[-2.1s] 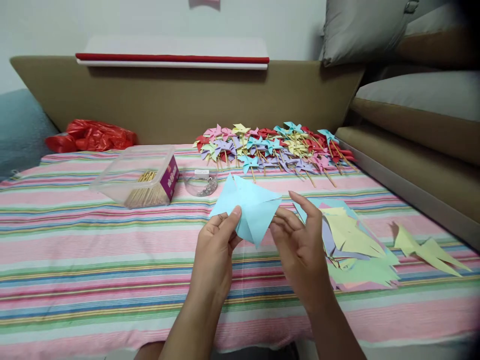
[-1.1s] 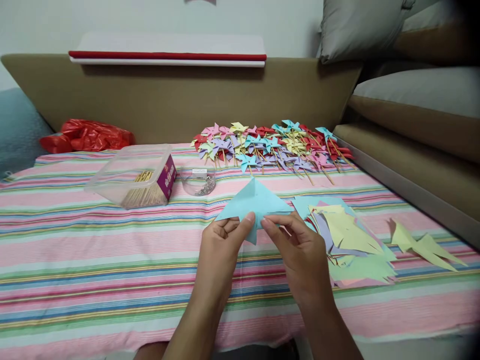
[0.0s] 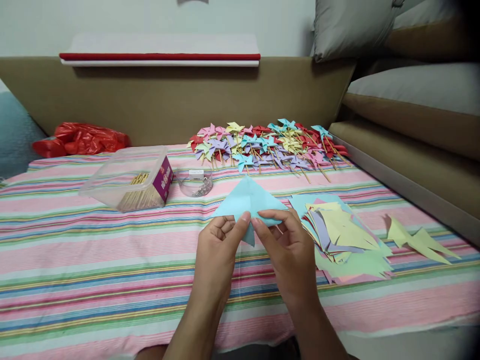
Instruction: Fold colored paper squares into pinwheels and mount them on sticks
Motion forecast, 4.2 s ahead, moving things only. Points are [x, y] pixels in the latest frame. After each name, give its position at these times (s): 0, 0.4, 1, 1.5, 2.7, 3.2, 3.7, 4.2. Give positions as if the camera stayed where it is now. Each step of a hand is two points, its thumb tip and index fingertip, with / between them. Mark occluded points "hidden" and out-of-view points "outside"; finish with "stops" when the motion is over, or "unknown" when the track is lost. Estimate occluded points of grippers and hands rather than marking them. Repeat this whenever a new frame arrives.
light blue paper pinwheel: [249, 206] [247, 208] [257, 212] [268, 215] [230, 210] [224, 214] [235, 215] [236, 215]
left hand: [254, 216]/[249, 224] [247, 213]/[242, 226] [255, 220]/[245, 236] [258, 221]/[255, 225] [223, 211]/[225, 222] [220, 214]/[217, 229] [231, 217]/[231, 231] [234, 219]/[232, 232]
right hand: [256, 221]/[259, 217] [254, 231]/[260, 230] [263, 222]/[257, 217] [265, 222]/[259, 218] [259, 211]/[254, 201] [240, 239]/[232, 239] [249, 225]/[247, 228] [243, 225]/[244, 226]

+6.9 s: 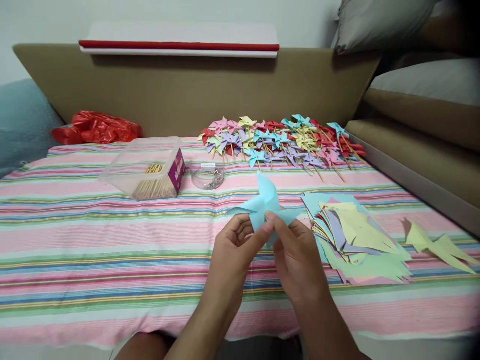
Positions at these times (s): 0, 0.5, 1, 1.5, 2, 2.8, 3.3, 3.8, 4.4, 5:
light blue paper pinwheel: [265, 209] [253, 210] [237, 212] [243, 208] [251, 207] [246, 206] [235, 199] [257, 206] [260, 199] [246, 196]
left hand: [272, 222]/[270, 217] [249, 211]/[253, 220] [235, 205]/[237, 213] [243, 209]/[245, 219] [254, 213]/[251, 227] [246, 207]/[244, 215] [232, 197]/[233, 213] [254, 204]/[253, 221] [252, 208]/[253, 211] [240, 204]/[242, 215]
right hand: [268, 211]/[263, 215] [259, 214]/[254, 215] [260, 233]/[263, 205] [265, 221]/[261, 223] [261, 219]/[261, 220] [249, 228]/[255, 220] [285, 203]/[284, 188] [244, 203]/[239, 199] [212, 181]/[216, 180] [207, 182]/[214, 180]

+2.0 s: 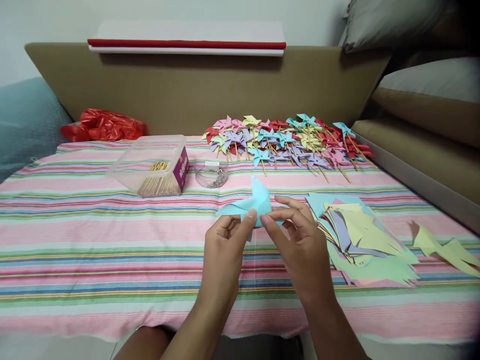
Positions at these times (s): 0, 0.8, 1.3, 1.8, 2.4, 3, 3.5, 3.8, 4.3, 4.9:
light blue paper pinwheel: [255, 205] [250, 204] [240, 196] [261, 204] [264, 197] [251, 194] [248, 192] [206, 182] [216, 188] [226, 186]
left hand: [258, 211]/[255, 225] [251, 205]/[248, 212] [237, 194]/[237, 210] [259, 202]/[257, 218] [256, 206]/[257, 210] [245, 202]/[246, 213] [239, 200]/[239, 214] [201, 182]/[204, 203] [212, 184]/[218, 194] [224, 186]/[226, 197]
right hand: [265, 218]/[265, 219] [253, 226]/[260, 218] [290, 202]/[288, 187] [248, 202]/[243, 197] [216, 179]/[219, 179] [211, 180]/[218, 178] unknown

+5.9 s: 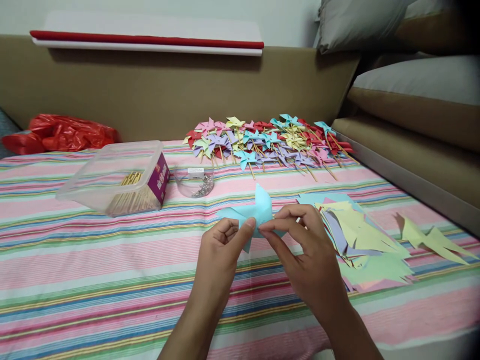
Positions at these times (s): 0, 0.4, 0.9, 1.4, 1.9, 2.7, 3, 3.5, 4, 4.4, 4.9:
light blue paper pinwheel: [256, 213] [257, 214] [258, 216] [262, 218] [266, 219] [270, 221] [270, 221] [267, 221] [267, 221] [268, 220] [267, 243]
left hand: [255, 219]/[237, 242] [256, 220]/[238, 244] [257, 222]/[236, 247] [262, 225]/[250, 249] [265, 228]/[261, 245] [268, 230]/[266, 238] [265, 232]/[266, 236] [262, 231]/[263, 236] [261, 230]/[263, 236] [260, 230]/[261, 238] [253, 240]/[268, 235]
right hand: [268, 228]/[262, 228] [267, 230]/[262, 232] [266, 230]/[261, 232] [268, 230]/[264, 233] [270, 231]/[269, 230] [272, 228]/[278, 210] [270, 229]/[265, 219] [268, 228]/[263, 220] [266, 228]/[263, 221] [267, 227]/[263, 220] [279, 237]/[271, 234]

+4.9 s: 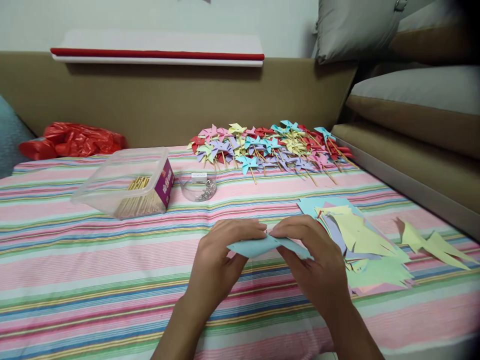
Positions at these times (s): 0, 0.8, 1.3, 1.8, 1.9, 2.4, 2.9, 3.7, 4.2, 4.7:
light blue paper pinwheel: [268, 245] [254, 233] [228, 264] [209, 323] [206, 339] [204, 193] [240, 188] [237, 186] [222, 196] [145, 280]
thin wooden stick: hidden hidden hidden hidden hidden hidden hidden [105, 155] [157, 238] [166, 247]
left hand: [255, 242]/[269, 237] [246, 243]/[247, 243] [202, 261]/[219, 289] [180, 313]/[195, 345] [177, 330]/[191, 359] [91, 202]/[121, 213] [152, 191]/[148, 190] [117, 175]/[123, 189] [161, 240]/[169, 247] [169, 262]/[166, 262]
right hand: [279, 239]/[272, 236] [257, 234]/[255, 233] [228, 267]/[228, 259] [202, 334]/[200, 307] outside/[197, 320] [197, 206]/[206, 196] [235, 190]/[238, 185] [236, 185]/[236, 182] [219, 203]/[217, 199] [161, 262]/[157, 264]

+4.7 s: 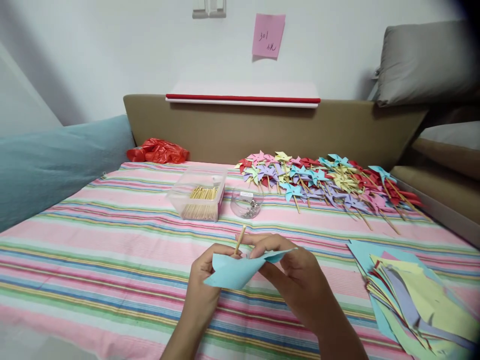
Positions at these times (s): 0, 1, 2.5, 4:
light blue paper pinwheel: [244, 268] [241, 269] [246, 251] [221, 275]
thin wooden stick: [237, 248] [242, 251] [248, 240] [230, 262]
left hand: [240, 261]/[235, 260] [238, 261]/[232, 265] [235, 258]/[234, 262] [224, 265]/[233, 262]
right hand: [255, 258]/[250, 259] [254, 259]/[248, 259] [252, 251]/[248, 249] [247, 263]/[234, 265]

